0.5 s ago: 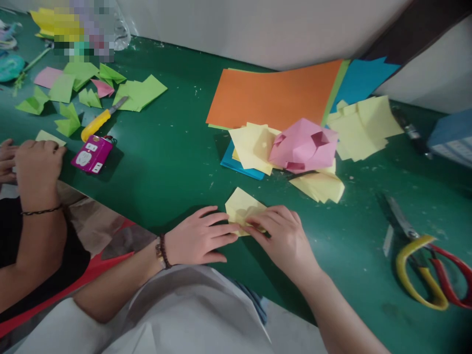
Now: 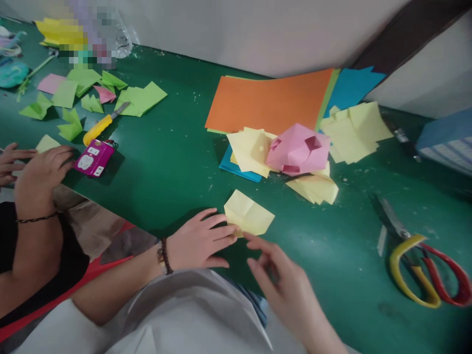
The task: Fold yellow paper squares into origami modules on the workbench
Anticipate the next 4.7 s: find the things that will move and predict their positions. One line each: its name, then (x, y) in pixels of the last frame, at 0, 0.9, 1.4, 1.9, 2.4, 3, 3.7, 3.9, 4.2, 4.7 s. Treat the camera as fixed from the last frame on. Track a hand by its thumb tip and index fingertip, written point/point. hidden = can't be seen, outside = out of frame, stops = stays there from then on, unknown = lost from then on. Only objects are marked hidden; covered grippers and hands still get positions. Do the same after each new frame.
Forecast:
pale yellow creased origami paper: (248, 214) (248, 215) (248, 225) (246, 235) (243, 231) (240, 229) stops
left hand: (231, 265)/(235, 240) (228, 261)/(236, 241) (224, 260)/(226, 243) (227, 247)/(230, 247) (222, 255)/(231, 254) stops
right hand: (252, 254)/(248, 239) (271, 258)/(275, 251) (282, 235)/(273, 226) (264, 256)/(252, 253) (255, 246)/(244, 240) (249, 236)/(243, 232) (248, 235)/(243, 232) (248, 234)/(243, 231) (248, 233)/(242, 230) (250, 238)/(246, 231)

